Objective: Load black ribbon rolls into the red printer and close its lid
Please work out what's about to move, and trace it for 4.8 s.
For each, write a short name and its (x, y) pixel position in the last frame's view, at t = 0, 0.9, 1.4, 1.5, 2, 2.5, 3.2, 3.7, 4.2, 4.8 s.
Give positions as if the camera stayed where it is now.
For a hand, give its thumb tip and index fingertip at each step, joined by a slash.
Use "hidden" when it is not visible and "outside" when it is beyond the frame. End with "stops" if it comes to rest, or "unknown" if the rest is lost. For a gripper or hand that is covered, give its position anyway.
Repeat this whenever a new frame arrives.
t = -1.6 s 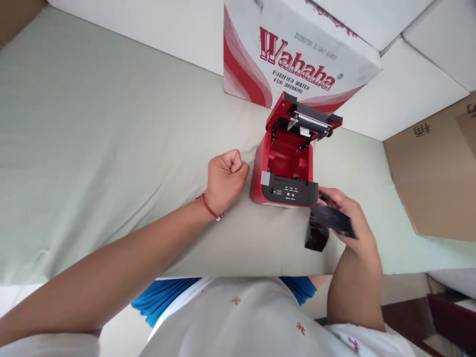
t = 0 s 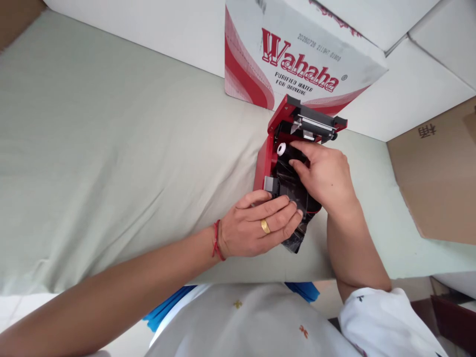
black hinged lid of the red printer: (309, 118) (303, 136) (295, 153) (295, 153) (308, 119) stops
black ribbon roll with narrow core: (292, 158) (293, 191) (293, 191) (293, 191) (293, 191) (293, 191) (293, 191) (293, 191) (287, 167) (333, 222)
left hand: (288, 224)/(302, 223) (288, 220)/(298, 219) (291, 216)/(299, 219) (289, 215)/(298, 219) (261, 196)/(277, 192) (258, 189)/(277, 190) (247, 176)/(266, 190) (252, 181)/(268, 189) (255, 189)/(273, 187) (252, 190)/(273, 186)
right hand: (295, 160)/(287, 145) (331, 143)/(314, 129) (320, 184)/(301, 190) (316, 186)/(301, 194) (310, 205)/(285, 201) (310, 226)/(280, 210) (309, 226)/(284, 222) (316, 165)/(298, 168) (292, 168)/(292, 163) (342, 207)/(338, 201)

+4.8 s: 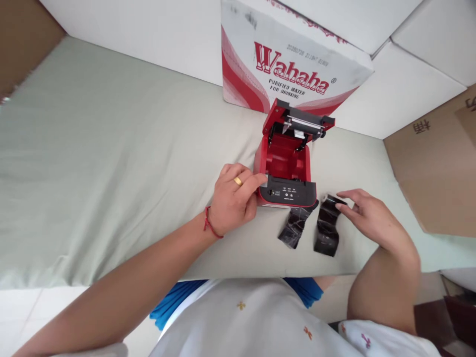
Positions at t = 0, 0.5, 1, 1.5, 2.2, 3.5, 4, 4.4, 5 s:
black hinged lid of the red printer: (299, 121) (299, 121) (299, 121) (299, 121) (295, 119) (292, 152) (292, 152) (296, 146) (300, 119)
black ribbon roll with wide core: (297, 223) (332, 234) (285, 161) (285, 157) (279, 166) stops
black ribbon roll with narrow core: (329, 217) (319, 228) stops
left hand: (249, 188)/(269, 183) (250, 189)/(269, 183) (254, 190)/(278, 179) (275, 209)/(293, 202) (280, 215)/(305, 209) (259, 185)/(260, 158) (266, 182)/(256, 135) (267, 181)/(257, 134) (278, 208)/(279, 180)
right hand: (338, 202)/(335, 198) (337, 234)/(318, 223) (290, 165)/(283, 157) (295, 160)/(294, 153) (318, 125)/(308, 128) (308, 197)/(288, 195) (304, 226)/(285, 221) (307, 216)/(287, 212) (287, 166)/(283, 163)

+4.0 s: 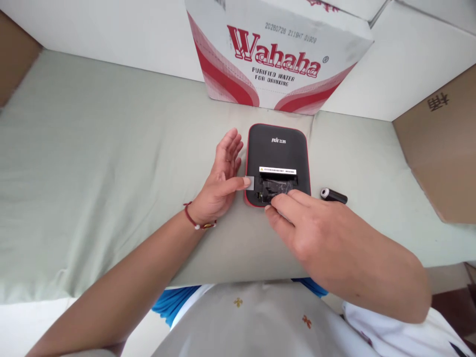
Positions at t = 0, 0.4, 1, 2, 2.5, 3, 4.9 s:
black hinged lid of the red printer: (278, 149) (284, 141) (287, 110) (287, 110) (287, 110) (287, 110) (277, 146)
black ribbon roll with wide core: (277, 185) (277, 185) (274, 163) (305, 215) stops
black ribbon roll with narrow core: (334, 196) (334, 196) (334, 196) (334, 196) (343, 245) (277, 159) (273, 187)
left hand: (253, 184)/(240, 132) (254, 183)/(240, 131) (268, 210)/(264, 183) (264, 206)/(272, 201) (265, 207)/(274, 202) (268, 214)/(290, 206) (242, 198)/(261, 190)
right hand: (295, 231)/(276, 224) (299, 219)/(278, 214) (279, 163)/(277, 160) (340, 186)/(337, 179) (352, 235)/(335, 226) (286, 160)/(275, 150) (296, 183)/(277, 189)

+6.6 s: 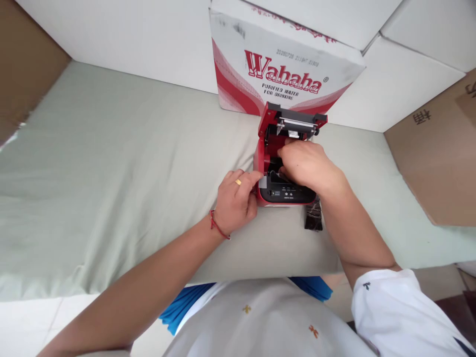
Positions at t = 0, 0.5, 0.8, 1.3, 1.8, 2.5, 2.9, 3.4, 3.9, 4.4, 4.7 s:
black hinged lid of the red printer: (293, 121) (293, 121) (293, 121) (293, 121) (293, 121) (293, 121) (293, 121) (285, 146) (284, 153) (291, 126) (291, 126)
black ribbon roll with wide core: (314, 215) (314, 215) (314, 215) (308, 213) (343, 205) (281, 161) (285, 187) stops
black ribbon roll with narrow core: (277, 166) (349, 188) (328, 223) stops
left hand: (247, 191)/(266, 178) (249, 191)/(266, 176) (247, 192)/(265, 177) (247, 194)/(265, 178) (251, 195)/(270, 182) (274, 213)/(294, 205) (271, 208)/(291, 198) (275, 211)/(292, 204) (273, 212)/(295, 206) (253, 189)/(273, 185) (245, 182)/(266, 182)
right hand: (286, 165)/(284, 164) (354, 186)/(346, 178) (334, 184)/(330, 177) (317, 190)/(311, 189) (344, 212)/(332, 197) (286, 161)/(275, 154) (285, 156)/(276, 149) (295, 158)/(283, 149) (309, 183)/(282, 172) (299, 210)/(271, 195) (300, 208)/(272, 193)

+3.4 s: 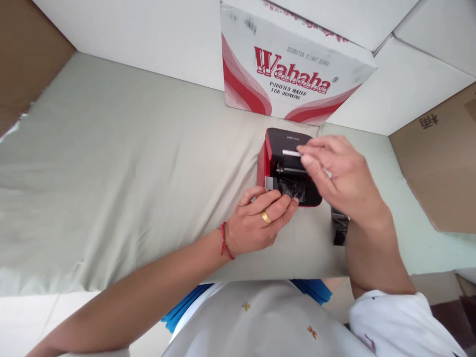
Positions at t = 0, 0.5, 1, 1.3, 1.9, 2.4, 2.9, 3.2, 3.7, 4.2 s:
black hinged lid of the red printer: (293, 148) (291, 155) (300, 121) stops
black ribbon roll with wide core: (290, 185) (290, 185) (290, 185) (290, 185) (290, 185) (284, 169) (366, 186) (319, 218) (311, 224) (311, 224)
black ribbon roll with narrow core: (339, 226) (339, 226) (339, 226) (339, 226) (339, 226) (339, 226) (339, 226) (339, 226) (348, 203) (334, 196)
left hand: (281, 212)/(299, 206) (279, 214)/(301, 209) (259, 189)/(281, 186) (252, 183)/(273, 184) (254, 182)/(270, 189) (276, 216)/(290, 214) (281, 207)/(284, 201) stops
right hand: (304, 160)/(291, 150) (316, 185)/(288, 173) (305, 212)/(279, 197) (306, 210)/(281, 195) (309, 200)/(286, 199) (289, 169)/(286, 165) (369, 187)/(361, 171) (328, 195)/(322, 188) (351, 196)/(345, 187) (331, 193)/(322, 180)

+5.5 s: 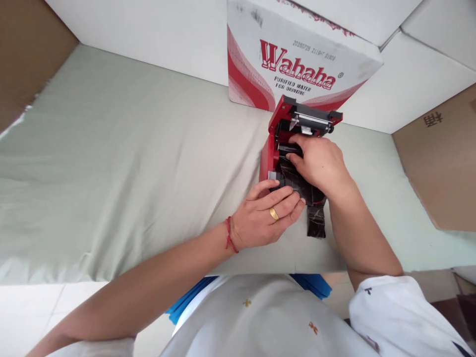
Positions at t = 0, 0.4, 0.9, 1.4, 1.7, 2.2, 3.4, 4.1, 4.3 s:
left hand: (294, 211)/(306, 208) (294, 211)/(305, 207) (294, 211)/(304, 206) (294, 210)/(301, 208) (293, 209)/(300, 208) (294, 209)/(303, 207) (261, 185)/(281, 184) (257, 168)/(272, 183) (259, 173)/(271, 185)
right hand: (292, 155)/(288, 144) (291, 153)/(285, 145) (292, 154)/(286, 147) (311, 157)/(297, 156) (305, 156)/(291, 154) (337, 112)/(328, 94) (293, 207)/(282, 194) (293, 209)/(281, 196) (295, 211)/(283, 201)

